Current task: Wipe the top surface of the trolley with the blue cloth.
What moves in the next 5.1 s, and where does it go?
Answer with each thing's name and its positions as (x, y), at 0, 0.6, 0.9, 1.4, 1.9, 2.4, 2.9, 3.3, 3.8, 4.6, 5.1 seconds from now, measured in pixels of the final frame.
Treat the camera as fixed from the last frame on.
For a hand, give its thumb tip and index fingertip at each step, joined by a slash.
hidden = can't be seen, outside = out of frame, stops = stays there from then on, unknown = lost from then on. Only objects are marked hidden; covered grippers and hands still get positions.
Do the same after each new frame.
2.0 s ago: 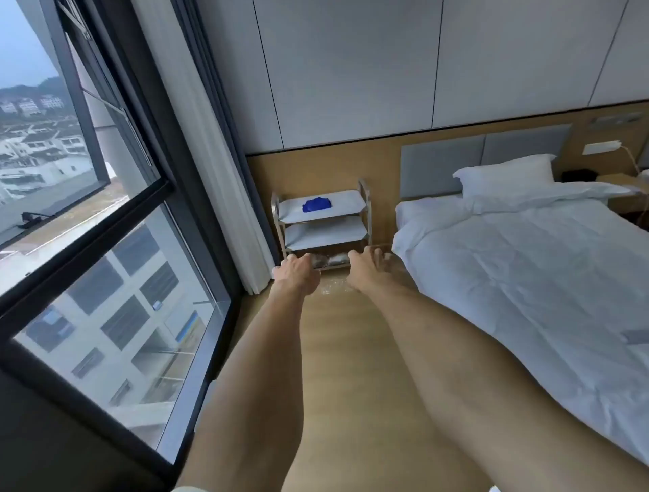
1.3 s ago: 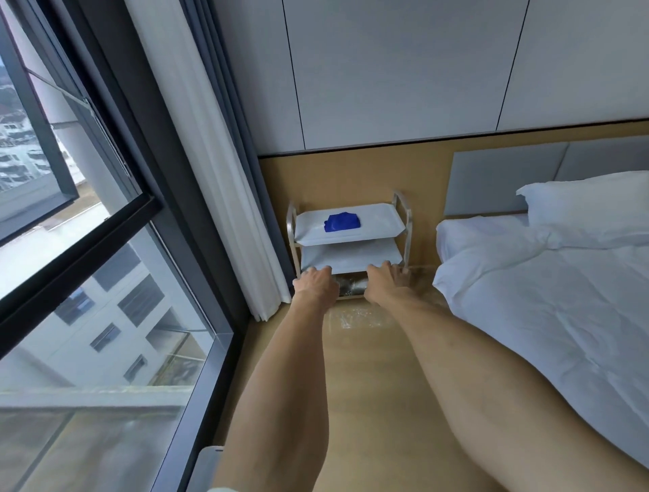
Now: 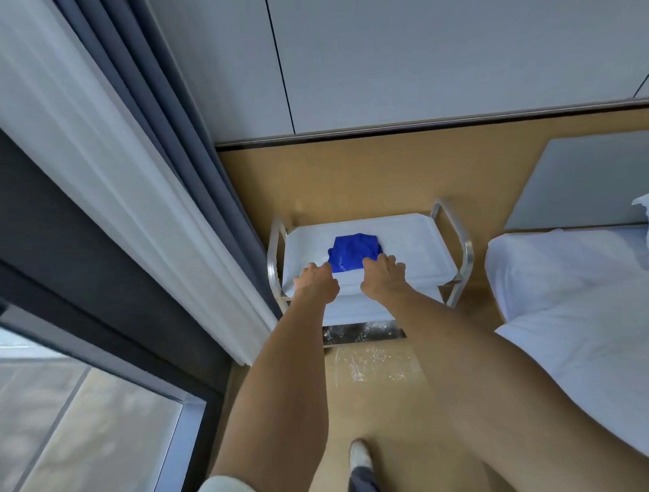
blue cloth: (354, 252) (354, 252) (354, 252) (355, 251) (329, 235) (315, 250) (310, 271) (306, 246) (317, 239) (312, 228) (323, 273)
left hand: (330, 277)/(328, 267) (325, 235)/(325, 232) (306, 230)/(305, 224) (279, 220)/(273, 214) (277, 217)/(273, 209) (279, 219)/(274, 209) (280, 217)/(276, 206) (281, 216)/(277, 205) (283, 216)/(278, 205) (289, 216)/(280, 205) (285, 211)/(280, 203)
right hand: (373, 281)/(370, 273) (354, 237)/(355, 232) (345, 237)/(348, 231) (336, 250)/(349, 243) (312, 233)/(321, 228) (300, 249)/(306, 241) (289, 280)/(290, 272) (286, 251)/(292, 241) (301, 238)/(308, 232) (293, 231)/(300, 222) (308, 272)/(314, 264)

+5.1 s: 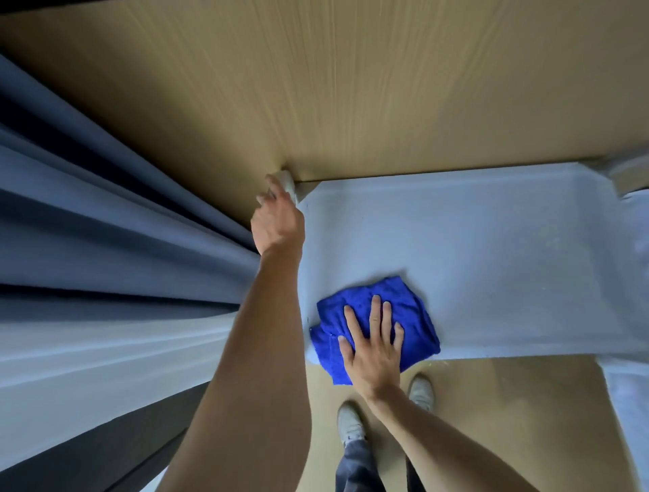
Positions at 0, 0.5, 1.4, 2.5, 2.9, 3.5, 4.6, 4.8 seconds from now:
blue cloth: (374, 328) (330, 208) (410, 203) (457, 197) (486, 309) (493, 191) (559, 188) (573, 219)
left hand: (281, 202)/(263, 175) (285, 200)/(263, 172) (275, 200)/(265, 173) (368, 250)/(365, 222) (371, 249)/(366, 226) (369, 245)/(364, 225) (460, 226)/(451, 208) (463, 224)/(455, 206)
right hand: (346, 335)/(355, 310) (297, 218)/(301, 194) (385, 206)/(397, 188) (436, 197)/(446, 179) (461, 310)/(474, 289) (473, 193)/(483, 176) (534, 187)/(542, 167) (550, 218)/(561, 203)

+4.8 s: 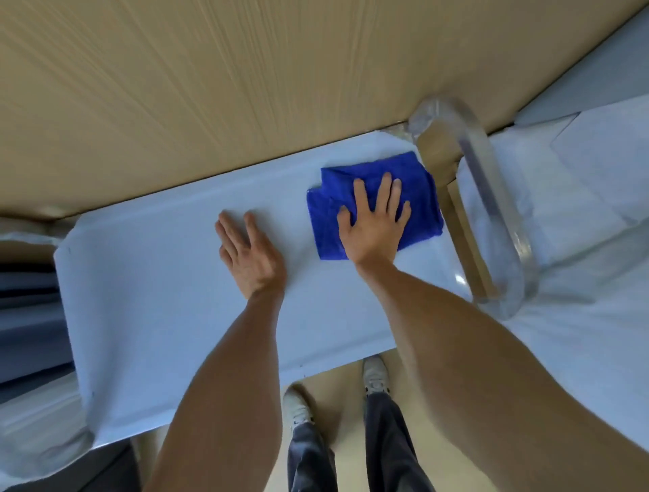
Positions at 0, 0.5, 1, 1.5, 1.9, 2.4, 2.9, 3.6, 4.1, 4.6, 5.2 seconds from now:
blue cloth: (375, 206) (405, 264) (400, 198) (394, 182) (397, 172) (338, 183) (305, 191) (136, 318) (185, 381) (411, 346) (435, 313)
left hand: (255, 238)/(246, 217) (288, 219)/(277, 200) (292, 221)/(282, 202) (303, 249)/(293, 225) (311, 251)/(301, 227) (304, 244)/(296, 221) outside outside (92, 300)/(89, 276) (236, 344)/(219, 319) (331, 336)/(329, 312)
right hand: (350, 210)/(363, 188) (378, 259)/(394, 233) (377, 195)/(394, 177) (368, 174)/(385, 155) (379, 162)/(394, 152) (310, 174)/(323, 168) (274, 178)/(295, 186) (116, 366)/(110, 339) (171, 444)/(153, 419) (384, 353)/(399, 328) (413, 310)/(429, 285)

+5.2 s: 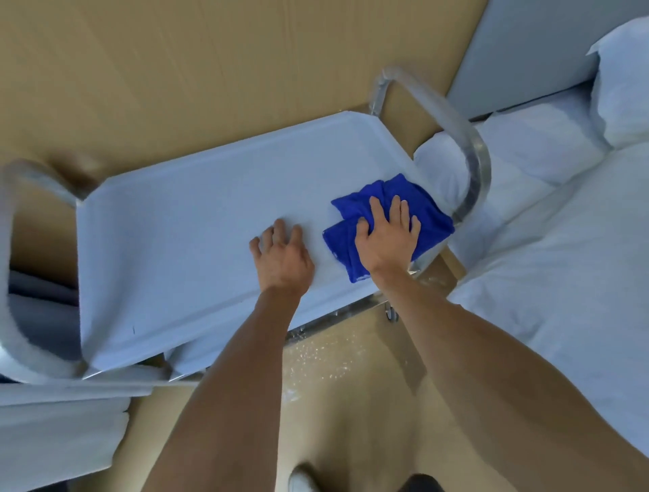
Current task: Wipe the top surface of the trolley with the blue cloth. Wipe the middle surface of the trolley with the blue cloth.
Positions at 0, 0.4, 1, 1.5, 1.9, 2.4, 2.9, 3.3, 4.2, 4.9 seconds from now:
blue cloth: (387, 224) (385, 232) (362, 291) (350, 296) (417, 293) (408, 270) (414, 257) (421, 266) (423, 250) (340, 290)
left hand: (295, 251)/(292, 235) (278, 238)/(277, 240) (295, 302)/(294, 299) (283, 329)/(283, 314) (312, 323)/(311, 316) (317, 295)/(311, 291) (324, 295)/(319, 291) (323, 291)/(316, 297) (314, 301)/(316, 301) (241, 345)/(242, 328)
right hand: (366, 221)/(378, 203) (374, 217)/(377, 219) (357, 298)/(357, 287) (355, 293)/(356, 282) (442, 259)/(447, 247) (420, 251)/(429, 225) (421, 226)/(426, 208) (426, 238)/(429, 224) (441, 226)/(444, 210) (342, 285)/(348, 256)

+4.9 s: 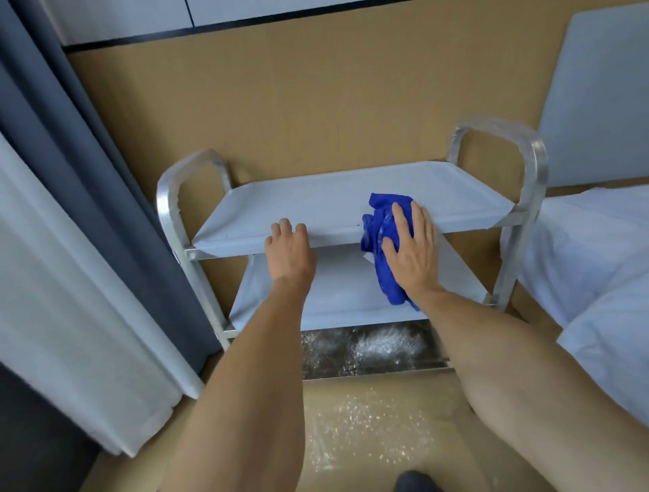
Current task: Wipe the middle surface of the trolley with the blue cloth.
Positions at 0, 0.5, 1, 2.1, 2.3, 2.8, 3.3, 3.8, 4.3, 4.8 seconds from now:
blue cloth: (390, 246) (363, 256) (222, 273) (489, 215) (465, 216) (289, 253) (237, 245) (271, 328) (246, 323) (316, 313)
left hand: (293, 251)/(298, 240) (206, 258)/(182, 248) (164, 241)/(168, 245) (337, 221)/(338, 217) (331, 223)/(336, 214) (194, 257)/(170, 240) (173, 253)/(180, 253) (197, 290)/(192, 291) (208, 294)/(206, 305) (212, 300)/(209, 307)
right hand: (392, 239)/(400, 209) (361, 239)/(372, 213) (206, 260)/(204, 232) (501, 204)/(521, 195) (466, 213)/(483, 200) (266, 245)/(273, 223) (203, 224)/(207, 220) (267, 311)/(258, 298) (224, 319)/(225, 306) (321, 300)/(325, 295)

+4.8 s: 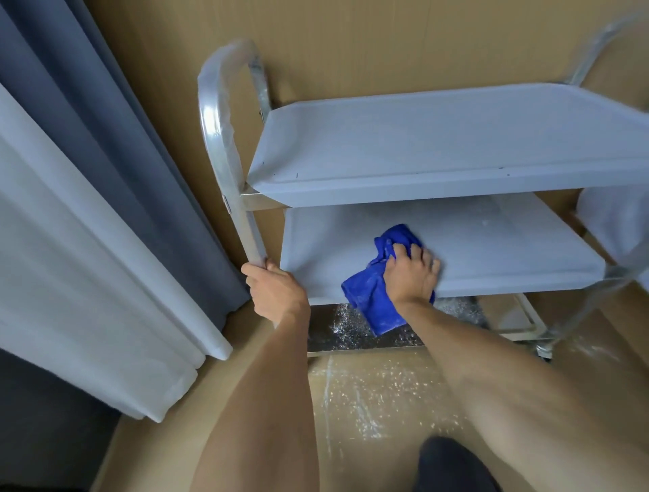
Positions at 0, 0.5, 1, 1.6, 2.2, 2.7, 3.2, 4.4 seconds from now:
blue cloth: (387, 280) (335, 282) (539, 273) (452, 276) (585, 284) (519, 246) (443, 243) (375, 252)
left hand: (264, 262)/(258, 271) (270, 277)/(247, 276) (270, 280)/(257, 282) (400, 259)/(394, 262) (391, 267)/(389, 266) (389, 267)/(388, 264) (391, 265)/(389, 261) (326, 266)/(299, 258)
right hand: (395, 264)/(399, 257) (310, 275)/(318, 264) (544, 259)/(550, 254) (444, 260)/(444, 252) (610, 268)/(640, 259) (498, 231)/(503, 223) (429, 244)/(434, 223) (368, 251)/(367, 229)

